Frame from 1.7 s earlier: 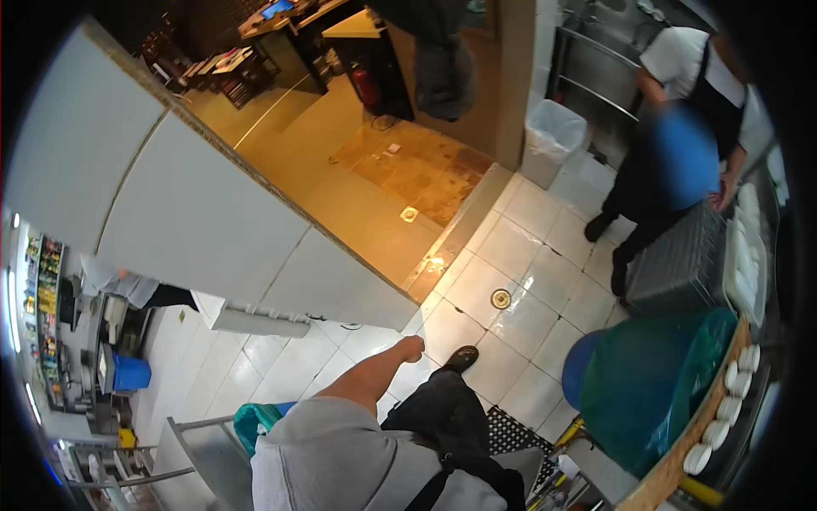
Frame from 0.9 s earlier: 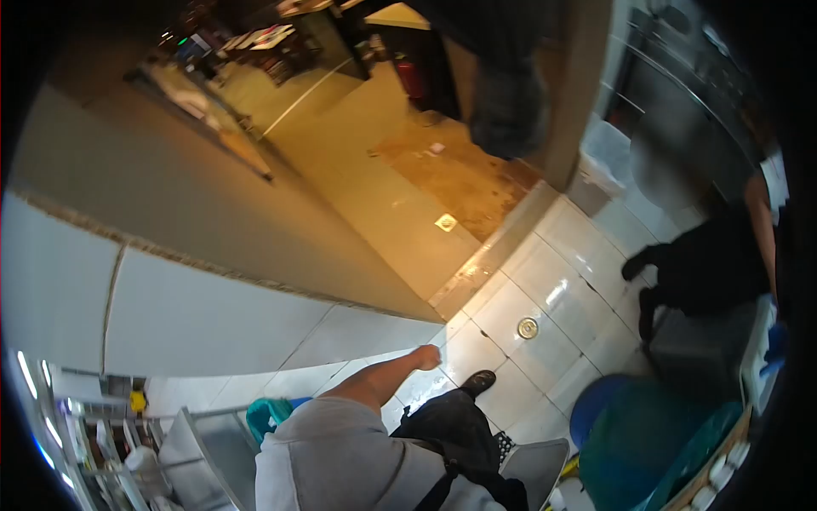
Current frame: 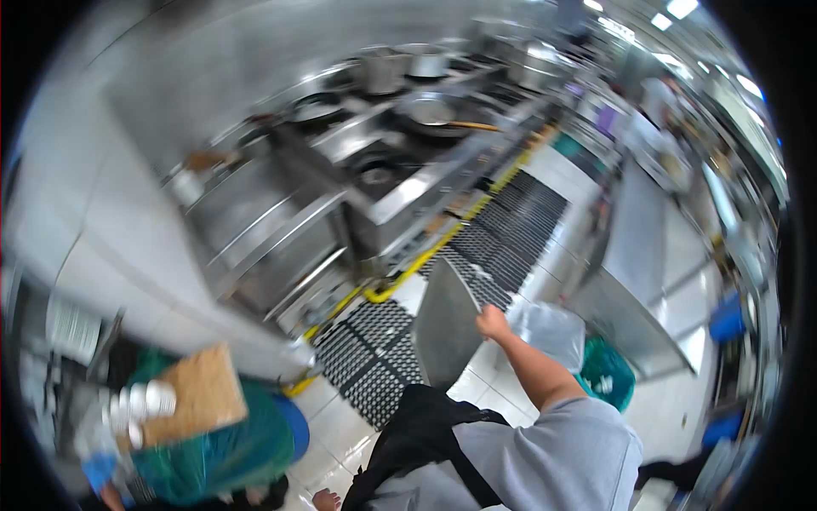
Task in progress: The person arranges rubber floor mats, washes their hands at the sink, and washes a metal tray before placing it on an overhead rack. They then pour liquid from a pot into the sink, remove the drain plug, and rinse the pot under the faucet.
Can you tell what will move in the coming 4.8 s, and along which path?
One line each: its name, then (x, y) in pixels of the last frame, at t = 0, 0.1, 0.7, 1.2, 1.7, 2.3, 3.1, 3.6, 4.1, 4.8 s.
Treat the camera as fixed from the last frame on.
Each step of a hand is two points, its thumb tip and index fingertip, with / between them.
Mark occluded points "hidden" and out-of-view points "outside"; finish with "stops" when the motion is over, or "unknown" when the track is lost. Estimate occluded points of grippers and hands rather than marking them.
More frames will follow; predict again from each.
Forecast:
rectangular metal tray: (446, 323) (460, 305) (509, 229) (571, 168) (561, 71) (618, 53) hidden hidden (734, 122) hidden
left hand: (326, 480)/(326, 479) (329, 447)/(328, 447) (417, 253)/(400, 213) (516, 120)/(520, 120) (526, 44)/(520, 41) (590, 39)/(586, 33) unknown
right hand: (480, 316)/(483, 317) (497, 306)/(497, 306) (570, 282)/(569, 282) (630, 247)/(627, 243) (650, 148)/(659, 146) (725, 101)/(732, 92) unknown

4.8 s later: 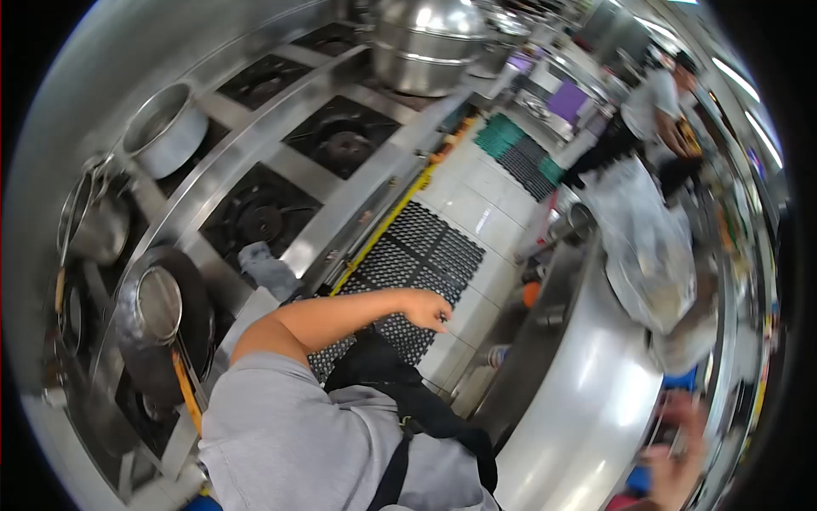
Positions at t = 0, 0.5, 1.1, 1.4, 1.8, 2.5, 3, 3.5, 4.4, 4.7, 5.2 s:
left hand: (442, 329)/(444, 315) (371, 263)/(369, 249) (423, 196)/(420, 193) (465, 173)/(461, 172) (487, 157)/(483, 157) (477, 173)/(468, 175) (476, 188)/(471, 191) (380, 311)/(376, 311) (351, 423)/(352, 423) (339, 452)/(340, 451) (332, 492)/(333, 489)
right hand: (665, 444)/(692, 406) (497, 305)/(500, 304) (530, 245)/(531, 249) (546, 270)/(546, 277) (550, 268)/(546, 273) (546, 246)/(543, 252) (543, 228)/(544, 234) (464, 193)/(467, 197) (342, 246)/(355, 241) (244, 329)/(261, 327) (220, 409)/(233, 407)

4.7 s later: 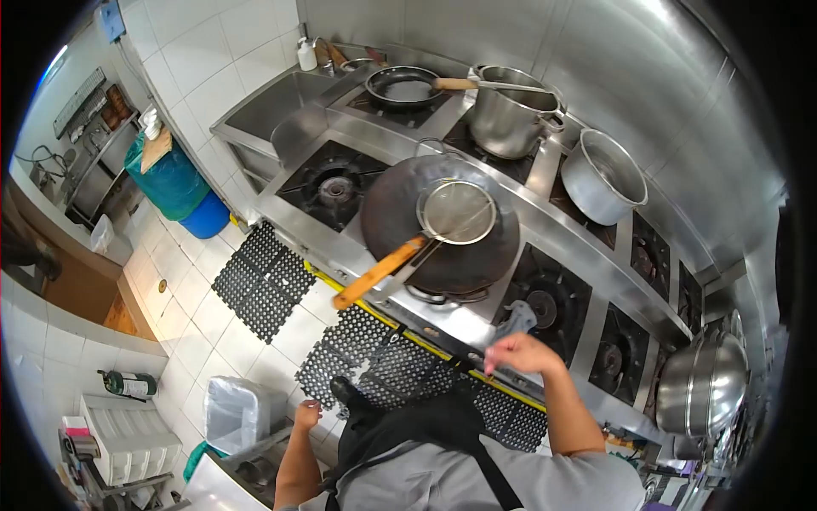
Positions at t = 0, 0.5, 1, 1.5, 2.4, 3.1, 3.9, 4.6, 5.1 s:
long steel ladle with wooden handle: (504, 87) (504, 87) (504, 87) (508, 89) (591, 236) (603, 477) (537, 304) (492, 281) (492, 281)
left hand: (318, 401)/(318, 400) (266, 384)/(269, 384) (267, 257)/(271, 264) (471, 93)/(471, 70) (619, 319)/(592, 323) (578, 504)/(577, 498) (356, 363)/(349, 360) (388, 350)/(384, 349) (491, 411)/(483, 409)
right hand: (488, 352)/(488, 365) (409, 337)/(411, 349) (481, 322)/(481, 329) (548, 325)/(546, 328) (486, 386)/(526, 370) (511, 509)/outside (523, 383)/(531, 382) (483, 376)/(483, 373) (529, 509)/(523, 507)

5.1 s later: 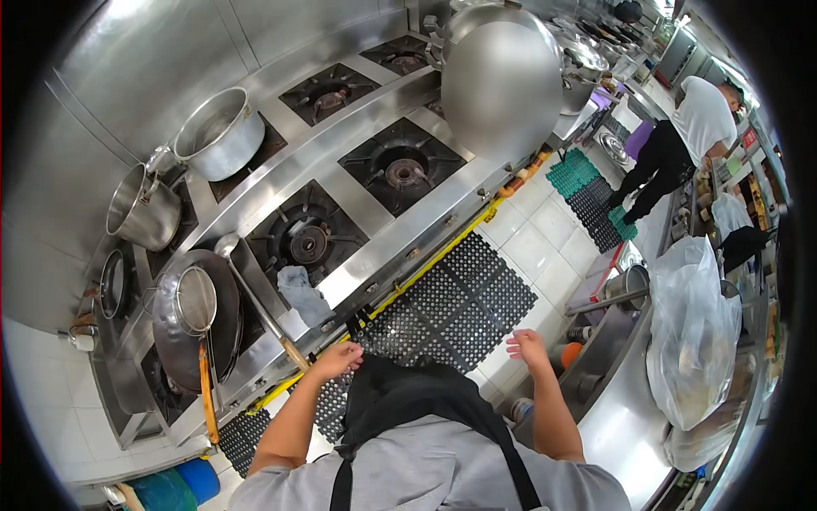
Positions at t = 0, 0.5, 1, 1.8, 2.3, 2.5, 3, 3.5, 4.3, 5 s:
steel steamer tier with domed lid: (503, 74) (503, 74) (503, 74) (497, 87) (501, 97) (495, 100) (439, 122) (363, 172) (325, 169) (182, 193)
wide steel pot with two black handles: (479, 104) (479, 104) (479, 104) (480, 131) (496, 153) (488, 162) (428, 203) hidden hidden (371, 186)
left hand: (358, 348)/(358, 351) (390, 234)/(394, 238) (413, 92)/(414, 98) (426, 58)/(433, 63) (437, 84)/(447, 94) (429, 91)/(441, 102) (357, 139)/(363, 138) (264, 232)/(264, 232) (204, 223)/(225, 232) (83, 300)/(92, 307)
right hand: (514, 328)/(511, 331) (521, 275)/(519, 276) (573, 170)/(568, 175) (558, 76)/(547, 79) (538, 70)/(528, 75) (536, 71)/(525, 76) (511, 76)/(499, 83) (428, 89)/(419, 98) (391, 54)/(383, 62) (239, 39)/(239, 47)

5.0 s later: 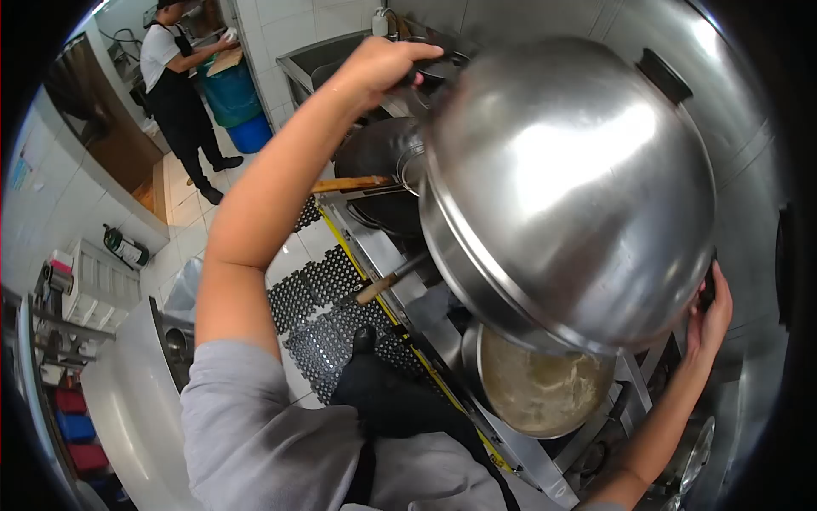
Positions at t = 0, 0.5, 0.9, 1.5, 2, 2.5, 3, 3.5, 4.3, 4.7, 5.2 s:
steel steamer tier with domed lid: (566, 194) (413, 132) (414, 155) (421, 153) stops
wide steel pot with two black handles: (539, 379) (539, 379) (539, 379) (539, 379) (524, 348) (509, 357) (447, 392) (333, 406) (241, 322) (219, 259) (219, 185)
left hand: (439, 50)/(430, 64) (330, 90)/(326, 96) (339, 97)/(333, 107) (458, 233)/(464, 226) (488, 259)/(492, 276) (433, 342)/(424, 350) (306, 450)/(304, 452) (206, 483)/(210, 486) (133, 362)/(138, 364) (118, 260)/(122, 261) (137, 154)/(140, 156)
right hand: (716, 263)/(708, 264) (530, 142)/(534, 146) (519, 154)/(521, 160) (639, 376)/(649, 385) (632, 385)/(623, 384) (616, 381)/(612, 395) (569, 408)/(557, 417) (419, 381)/(408, 391) (256, 226)/(253, 237) (253, 165)/(247, 173) (263, 108)/(256, 116)

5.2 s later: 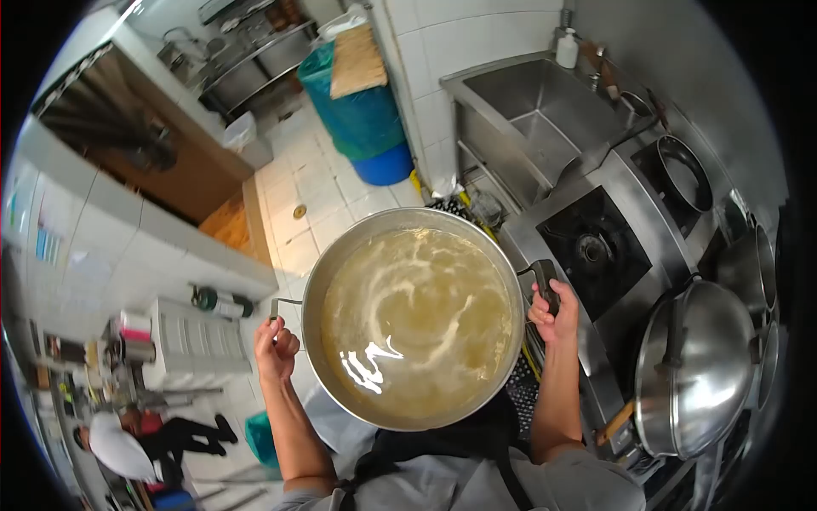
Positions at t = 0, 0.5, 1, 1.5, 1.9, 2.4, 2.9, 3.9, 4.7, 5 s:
wide steel pot with two black handles: (414, 319) (436, 157) (444, 82) (448, 46) (438, 45) (442, 45) (478, 49) (522, 61) (414, 58) (387, 63)
left hand: (271, 319)/(281, 323) (325, 124)/(332, 131) (398, 47)/(400, 55) (442, 23)/(437, 33) (451, 26)/(448, 38) (460, 25)/(458, 33) (480, 25)/(472, 30) (499, 36)/(496, 40) (407, 36)/(413, 38) (359, 57)/(366, 58)
right hand: (556, 278)/(540, 285) (560, 187)/(541, 189) (572, 151)/(544, 147) (583, 113)/(549, 111) (582, 102)/(552, 108) (592, 99)/(570, 101) (611, 109)/(596, 113) (628, 118)/(620, 116) (583, 107)/(565, 107) (542, 125)/(519, 116)

